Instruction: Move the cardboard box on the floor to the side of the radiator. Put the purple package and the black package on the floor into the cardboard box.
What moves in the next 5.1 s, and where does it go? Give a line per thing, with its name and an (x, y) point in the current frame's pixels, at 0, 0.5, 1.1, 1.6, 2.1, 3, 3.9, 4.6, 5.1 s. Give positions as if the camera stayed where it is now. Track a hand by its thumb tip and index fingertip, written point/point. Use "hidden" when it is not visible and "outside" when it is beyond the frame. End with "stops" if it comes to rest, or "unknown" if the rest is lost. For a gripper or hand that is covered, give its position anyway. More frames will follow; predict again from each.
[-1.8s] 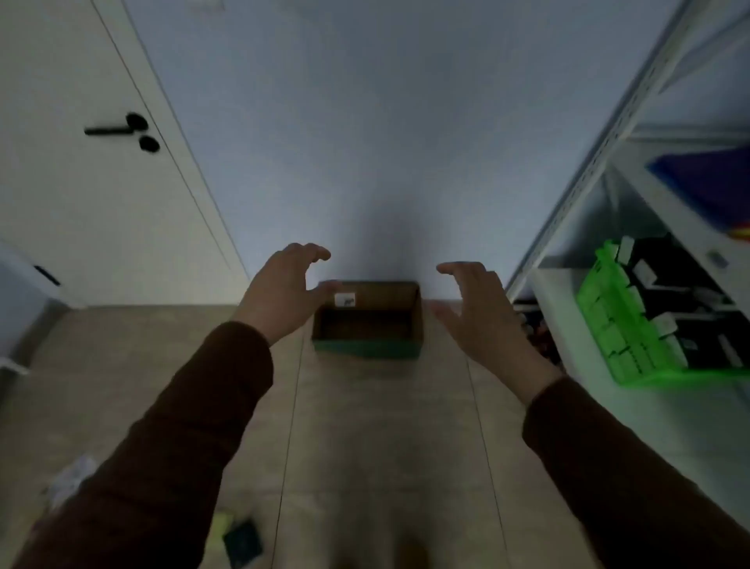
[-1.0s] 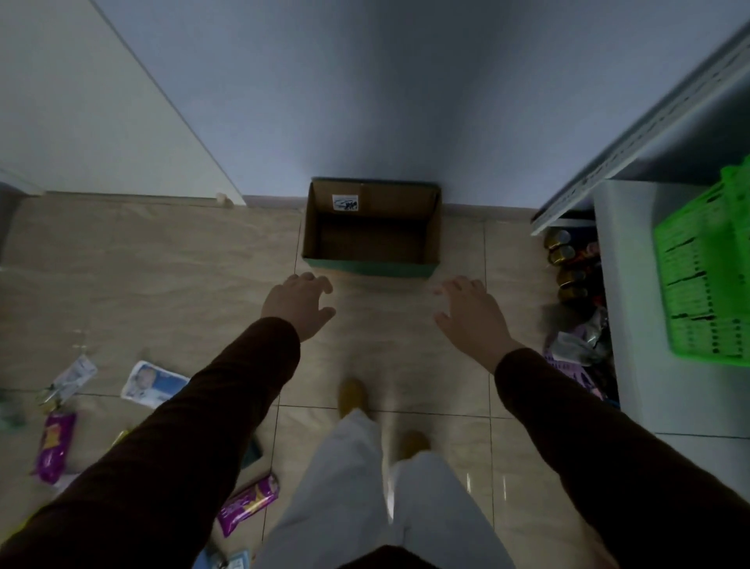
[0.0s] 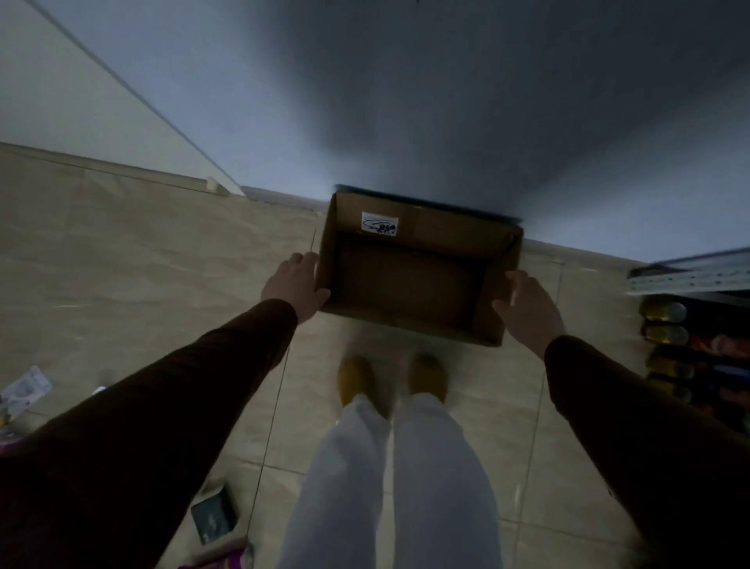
open cardboard box: (416, 267) (417, 271) (323, 293) (113, 337) outside outside outside (9, 240) (9, 240)
left hand: (327, 292)/(317, 260) (337, 269)/(323, 246) (209, 337)/(192, 318) (9, 470)/outside outside outside outside outside outside
right hand: (496, 302)/(509, 275) (490, 289)/(513, 278) (416, 268)/(427, 256) (191, 244)/(179, 218) outside outside outside outside outside

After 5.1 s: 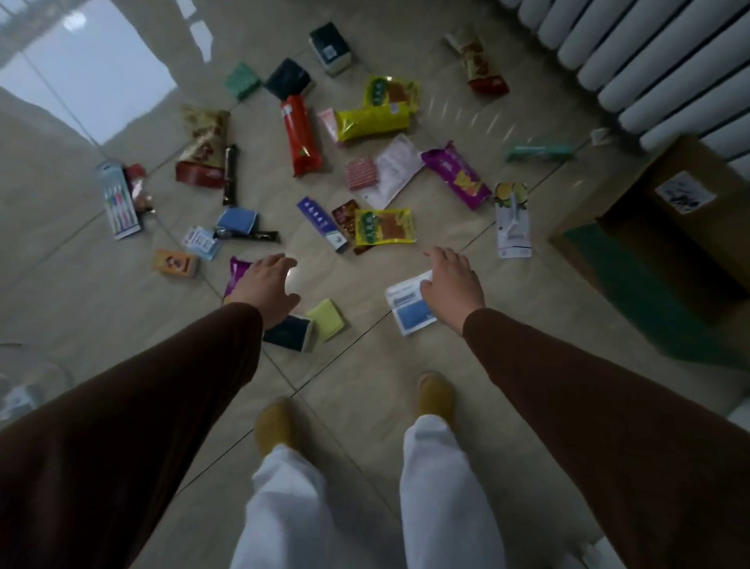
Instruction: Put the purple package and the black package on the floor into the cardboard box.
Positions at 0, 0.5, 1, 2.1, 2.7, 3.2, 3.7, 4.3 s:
purple snack package: (238, 276) (238, 276) (238, 276) (188, 266) (220, 281) (307, 285) (507, 348) (699, 294)
dark tissue pack: (289, 332) (289, 332) (289, 332) (308, 326) (266, 315) (360, 358) (601, 455) outside
yellow-green sponge: (326, 318) (326, 318) (326, 318) (328, 307) (299, 296) (419, 358) (642, 456) outside
small orange box: (176, 263) (176, 263) (176, 263) hidden (189, 271) (268, 252) (453, 298) hidden
left hand: (298, 298)/(295, 262) (162, 334)/(163, 299) (214, 306)/(203, 284) (184, 284)/(183, 254) (219, 300)/(216, 277) (304, 317)/(302, 268) (501, 379)/(481, 320) (674, 324)/(632, 277)
right hand: (430, 281)/(428, 254) (280, 317)/(292, 286) (267, 339)/(276, 308) (298, 329)/(322, 315) (255, 310)/(290, 304) (355, 346)/(387, 348) (575, 431)/(592, 428) outside/(745, 381)

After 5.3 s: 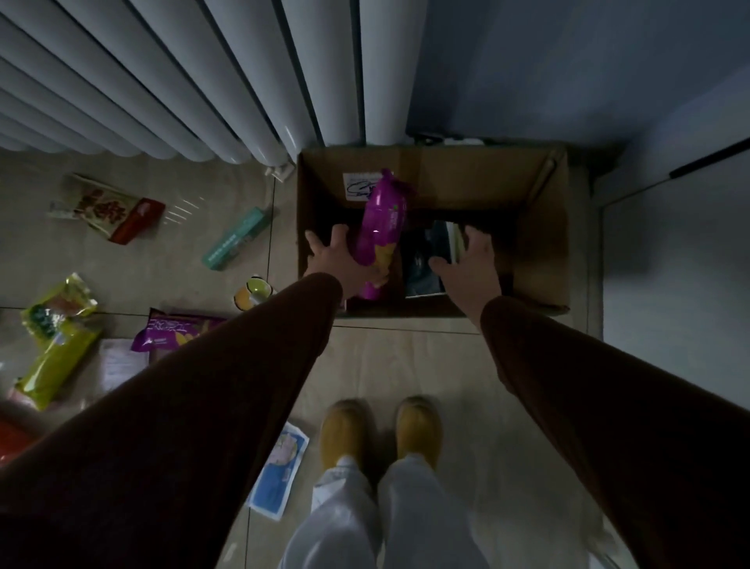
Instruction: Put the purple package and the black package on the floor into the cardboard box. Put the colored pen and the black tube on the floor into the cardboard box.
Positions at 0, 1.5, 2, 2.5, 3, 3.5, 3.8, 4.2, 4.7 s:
dark tissue pack: (429, 258) (476, 252) stops
left hand: (382, 272)/(346, 232) outside outside outside outside outside outside outside outside
right hand: (431, 260)/(464, 232) outside outside outside outside outside outside outside outside

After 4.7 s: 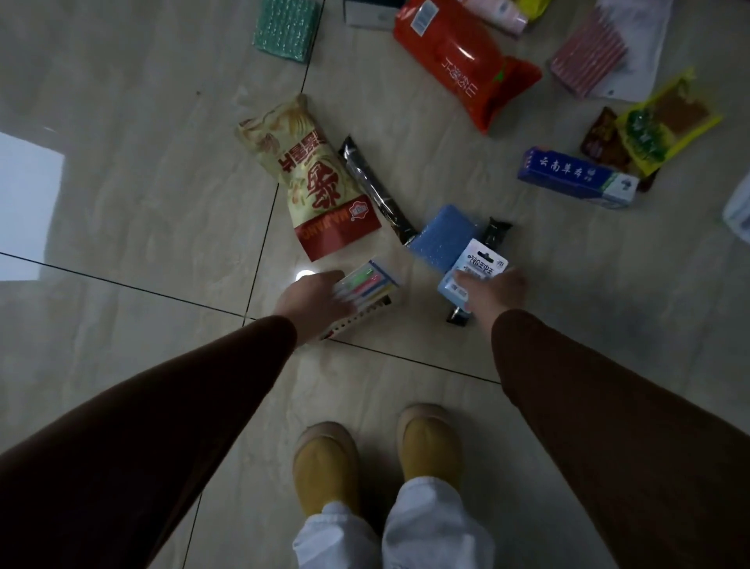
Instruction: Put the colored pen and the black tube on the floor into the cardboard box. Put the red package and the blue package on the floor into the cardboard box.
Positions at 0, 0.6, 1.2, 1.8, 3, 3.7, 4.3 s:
pack of colored pen-like toothbrushes: (355, 296) (379, 315) outside hidden hidden hidden hidden
red and silver snack sachet: (369, 312) (389, 331) outside hidden hidden hidden hidden
small blue and white card pack: (472, 273) (511, 311) outside outside hidden hidden hidden
black stick packet: (482, 267) (520, 305) outside outside hidden hidden hidden
left hand: (358, 303)/(348, 285) (384, 309)/(377, 303) outside outside outside outside outside
right hand: (442, 270)/(483, 277) (486, 324)/(490, 312) outside outside outside outside outside

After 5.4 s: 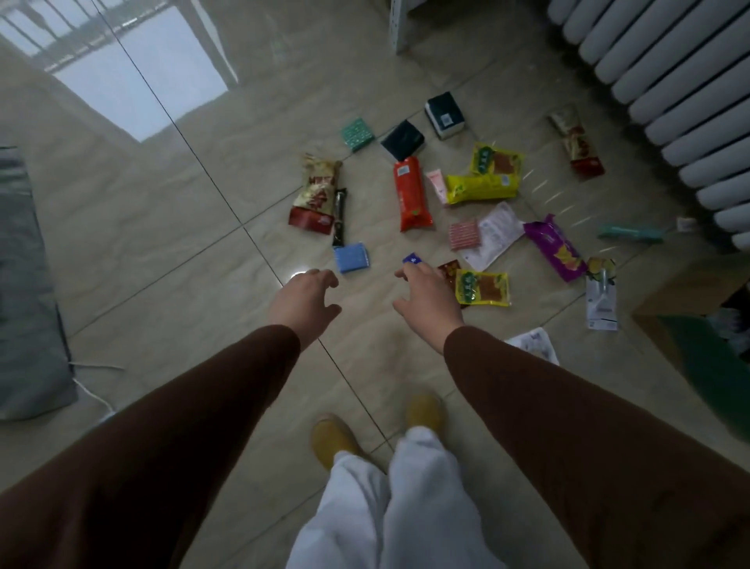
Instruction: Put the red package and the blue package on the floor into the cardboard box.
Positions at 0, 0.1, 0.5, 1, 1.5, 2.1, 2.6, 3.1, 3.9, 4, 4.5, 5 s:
yellow and red chip bag: (315, 195) (315, 195) (315, 195) (315, 195) (315, 195) (314, 196) (351, 160) (358, 149) (364, 155) (376, 148) (419, 151) (373, 184)
black stick packet: (340, 217) (340, 217) (340, 217) (340, 217) (340, 217) (343, 207) (369, 250) (369, 215) (398, 198) (397, 203) (402, 211) (383, 234)
blue sponge: (352, 258) (352, 258) (352, 258) (352, 258) (352, 258) (352, 258) (350, 255) (359, 220) (380, 208) (378, 210) (383, 213) (360, 232)
green sponge: (357, 134) (357, 134) (357, 134) (357, 134) (357, 134) (357, 134) (357, 134) (364, 119) (369, 144) (384, 135) (426, 129) (389, 168)
red snack package: (411, 194) (411, 194) (411, 194) (411, 194) (411, 194) (411, 194) (411, 194) (411, 194) (394, 199) (390, 205) (395, 208) (373, 231)
dark tissue pack: (402, 141) (402, 141) (402, 141) (402, 141) (402, 141) (402, 141) (402, 141) (402, 141) (402, 141) (402, 141) (400, 153) (399, 167)
left hand: (337, 305)/(334, 282) (318, 287)/(315, 266) (270, 210)/(270, 192) (234, 152)/(243, 137) (294, 153)/(312, 145) (316, 199)/(339, 197) (349, 153)/(346, 151) (355, 148)/(357, 136) (361, 152)/(361, 150) (376, 148)/(374, 149) (419, 155)/(423, 131) (377, 185)/(386, 167)
right hand: (399, 297)/(399, 272) (380, 278)/(382, 253) (324, 205)/(330, 187) (289, 173)/(306, 164) (326, 197)/(343, 195) (339, 217)/(351, 216) (355, 248)/(363, 257) (360, 216)/(362, 225) (383, 202)/(397, 211) (379, 204)/(390, 213) (384, 207)/(395, 217) (363, 229)/(373, 242)

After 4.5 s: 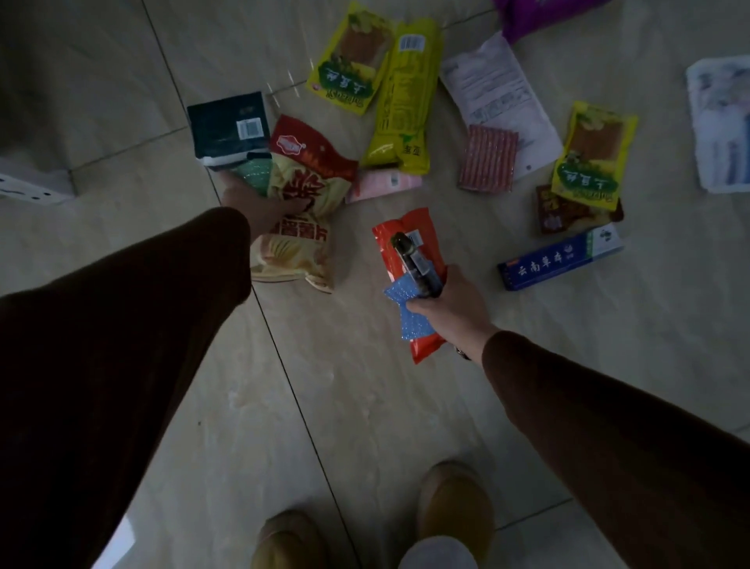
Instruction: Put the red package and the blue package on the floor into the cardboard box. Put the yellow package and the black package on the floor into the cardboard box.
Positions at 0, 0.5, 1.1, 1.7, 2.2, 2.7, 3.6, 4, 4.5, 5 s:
yellow and red chip bag: (301, 202) (384, 328) outside outside outside outside outside outside stops
black stick packet: (420, 269) (518, 338) outside hidden hidden outside outside hidden hidden hidden
blue sponge: (409, 306) (479, 378) outside outside outside outside outside outside stops
green sponge: (253, 175) (350, 283) outside hidden outside outside outside hidden hidden hidden
red snack package: (415, 282) (505, 360) outside outside outside outside outside outside stops
dark tissue pack: (310, 234) (353, 258) outside outside outside outside outside outside stops
left hand: (312, 203)/(253, 183) (397, 326)/(346, 288) outside unknown
right hand: (405, 303)/(427, 285) (502, 386)/(530, 366) outside unknown

